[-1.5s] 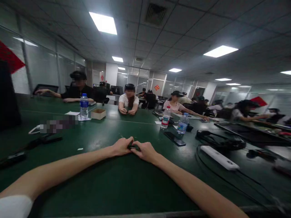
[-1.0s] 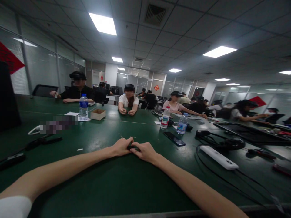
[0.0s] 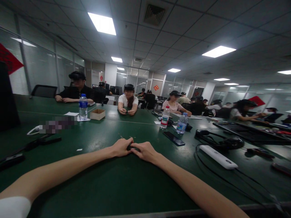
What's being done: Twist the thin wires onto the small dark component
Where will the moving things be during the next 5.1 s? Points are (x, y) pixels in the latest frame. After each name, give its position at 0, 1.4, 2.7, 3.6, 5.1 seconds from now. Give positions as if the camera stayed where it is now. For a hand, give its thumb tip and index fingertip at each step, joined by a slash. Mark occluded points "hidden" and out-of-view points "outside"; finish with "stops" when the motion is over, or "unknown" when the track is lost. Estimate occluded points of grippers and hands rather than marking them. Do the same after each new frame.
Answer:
thin metal screwdriver: (134, 147) (138, 142) (136, 147) (135, 145) (143, 142)
right hand: (133, 150)/(130, 146) (138, 144)/(138, 142) (136, 146)/(141, 151) (136, 146)/(140, 150) (143, 145)/(142, 144)

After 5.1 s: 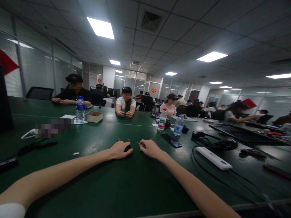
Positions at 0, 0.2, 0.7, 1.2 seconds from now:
right hand: (141, 147)/(140, 146) (140, 146)/(139, 146) (138, 147)/(140, 148) (135, 149)/(137, 150)

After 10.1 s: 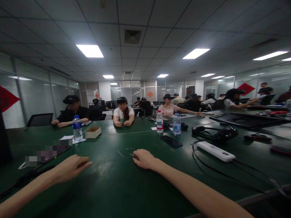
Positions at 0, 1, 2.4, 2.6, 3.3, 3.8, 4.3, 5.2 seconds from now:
small dark component: hidden (123, 149) (128, 144) stops
thin metal screwdriver: (134, 156) (144, 149) (135, 146) (135, 146) (135, 147) (134, 147) (132, 149) (134, 146)
right hand: (134, 160)/(135, 159) (145, 151)/(146, 148) (136, 147)/(136, 145) (136, 147)/(136, 146) (136, 149)/(136, 147) (136, 150)/(135, 147) (133, 152)/(133, 149) (135, 148)/(135, 146)

